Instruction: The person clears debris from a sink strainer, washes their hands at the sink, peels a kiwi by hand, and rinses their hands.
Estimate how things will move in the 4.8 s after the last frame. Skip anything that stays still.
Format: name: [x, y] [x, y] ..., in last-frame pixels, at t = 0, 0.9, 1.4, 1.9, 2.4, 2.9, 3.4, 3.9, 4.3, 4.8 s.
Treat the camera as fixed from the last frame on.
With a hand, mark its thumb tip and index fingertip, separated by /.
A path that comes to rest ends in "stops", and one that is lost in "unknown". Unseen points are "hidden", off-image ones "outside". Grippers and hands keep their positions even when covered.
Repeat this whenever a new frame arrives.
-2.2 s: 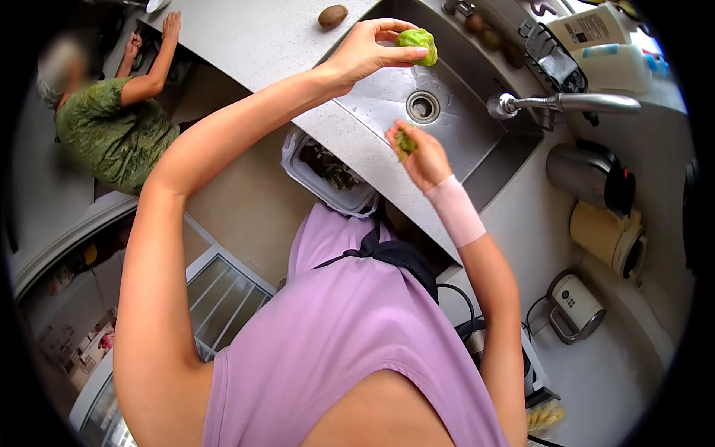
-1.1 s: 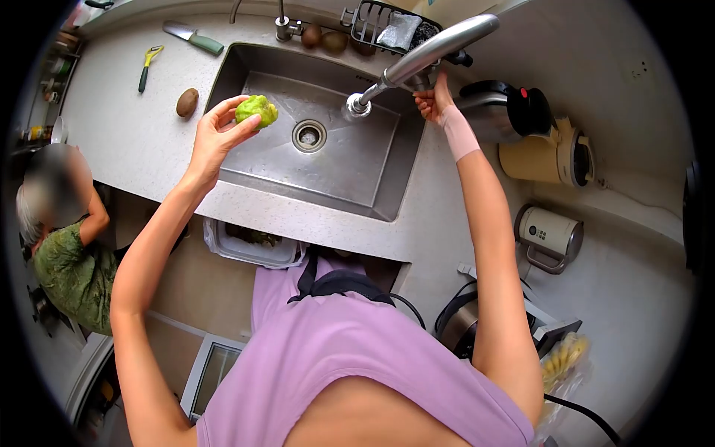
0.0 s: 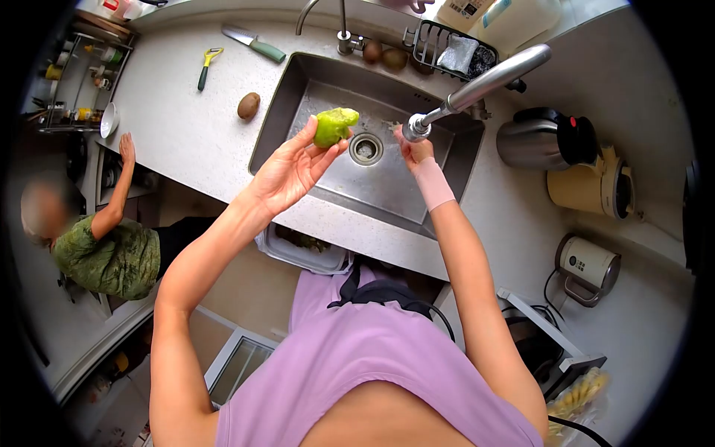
peeled green kiwi: [334, 126] [503, 335] [527, 299] [466, 179] [371, 132] [353, 178] [345, 171] [350, 164] [391, 247] outside
left hand: [309, 116]/[341, 123] [459, 442]/[524, 329] [526, 382]/[544, 294] [461, 115]/[462, 160] [346, 135]/[371, 106] [351, 229]/[362, 137] [345, 199]/[358, 136] [363, 202]/[366, 145] [377, 290]/[435, 216] outside
right hand: [404, 128]/[399, 125] [408, 124]/[396, 124] [410, 134]/[403, 131] [466, 112]/[491, 118] [419, 187]/[425, 163] [404, 226]/[405, 227] stops

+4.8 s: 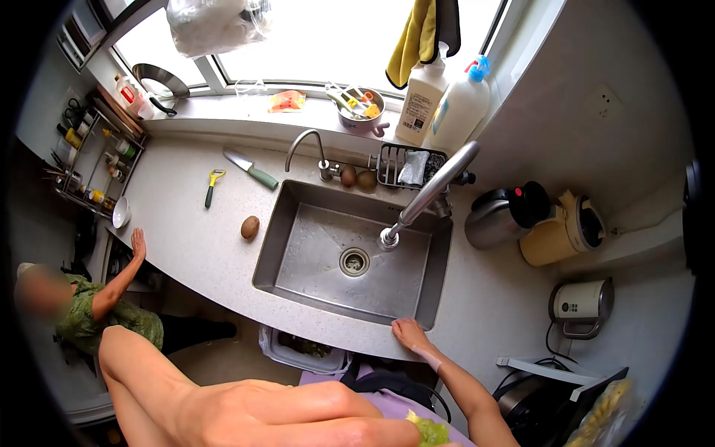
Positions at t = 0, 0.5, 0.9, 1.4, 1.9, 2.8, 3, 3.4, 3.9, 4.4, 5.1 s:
peeled green kiwi: [429, 431] [427, 407] [430, 411] [363, 294] [348, 279] hidden hidden hidden hidden hidden hidden
left hand: outside/[450, 440] [419, 391]/[384, 416] [382, 384]/[378, 350] [362, 340]/[381, 267] [343, 314]/[356, 253] [287, 346]/[284, 338] [281, 349]/[279, 341] [325, 293]/[328, 284] [386, 248]/[385, 241] [380, 247]/[384, 234] [286, 270]/[289, 264]
right hand: [393, 324]/[395, 326] [393, 324]/[395, 324] [393, 323]/[395, 324] [394, 324]/[396, 324] [394, 323]/[397, 324] [355, 352]/[338, 334] [337, 309]/[338, 294] [441, 212]/[446, 214] [450, 205]/[442, 209] [384, 251]/[384, 250] [297, 338]/[279, 326]

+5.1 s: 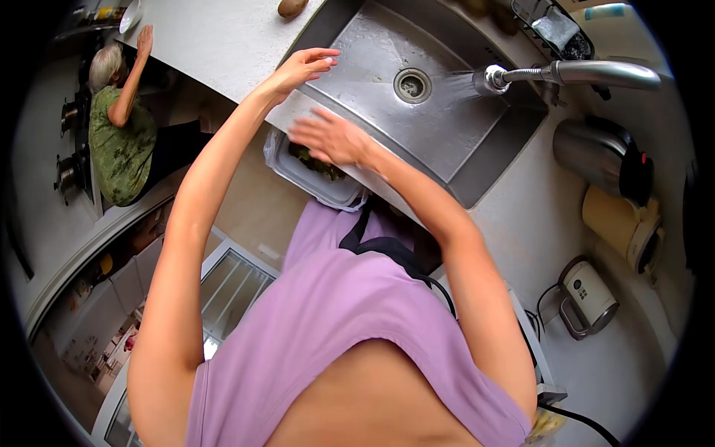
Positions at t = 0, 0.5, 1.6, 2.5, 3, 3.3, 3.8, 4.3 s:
left hand: [330, 59]/[336, 54] [418, 57]/[425, 59] [459, 77]/[461, 72] [478, 72]/[482, 72] [421, 56]/[450, 36] unknown
right hand: [313, 153]/[294, 132] [444, 115]/[447, 108] [471, 71]/[464, 60] [540, 93]/[567, 97] [468, 118]/[467, 106] [431, 140]/[432, 123] [446, 152]/[445, 129] unknown

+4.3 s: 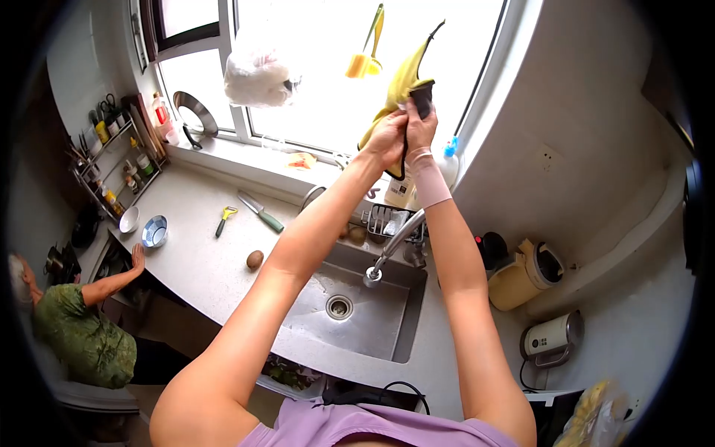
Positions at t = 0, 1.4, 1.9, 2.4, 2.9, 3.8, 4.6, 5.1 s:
yellow and dark gray towel: [407, 95] [404, 118] [418, 129] stops
left hand: [405, 110]/[417, 105] [396, 126]/[384, 115] [332, 297]/[332, 282] [287, 343]/[302, 330] [322, 394]/[344, 385] outside outside outside
right hand: [410, 97]/[415, 93] [436, 219]/[396, 210] [377, 344]/[353, 335] [355, 407]/[363, 398] outside outside outside outside

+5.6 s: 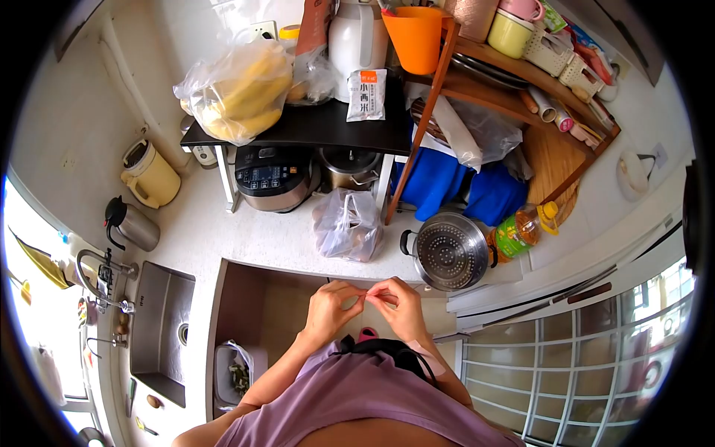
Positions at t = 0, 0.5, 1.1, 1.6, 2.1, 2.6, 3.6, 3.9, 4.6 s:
left hand: [361, 301]/[362, 293] [352, 292]/[350, 285] [365, 306]/[357, 298] [360, 309]/[352, 303] [358, 300]/[355, 305] [361, 295]/[357, 294] [365, 307]/[364, 310] [363, 301]/[364, 303] [366, 302]/[364, 298]
right hand: [370, 298]/[373, 291] [364, 303]/[363, 293] [370, 305]/[373, 300] [365, 307]/[369, 303] [366, 302]/[366, 297] [366, 303]/[370, 299] [370, 309]/[368, 308] [371, 305]/[371, 302] [372, 304]/[377, 301]

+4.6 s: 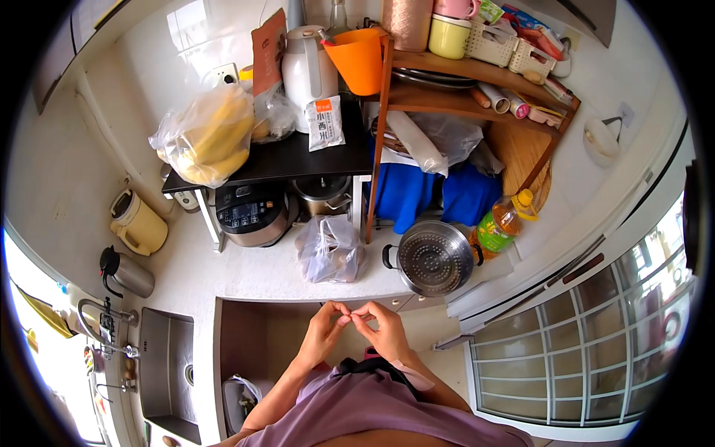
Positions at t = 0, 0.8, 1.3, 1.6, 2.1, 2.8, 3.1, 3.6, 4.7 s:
left hand: [349, 317]/[347, 314] [216, 369]/[223, 369] [148, 369]/[156, 373] [148, 360]/[147, 359] [149, 357]/[148, 354] [150, 356]/[148, 356] [153, 357]/[152, 356] [118, 369]/[113, 366] [128, 397]/[126, 394]
right hand: [354, 318]/[359, 315] [257, 347]/[258, 342] [152, 334]/[153, 333] [125, 313]/[129, 308] [127, 313]/[131, 314] [150, 351]/[147, 347] [128, 331]/[132, 310] [170, 348]/[165, 347] [123, 373]/[127, 382]

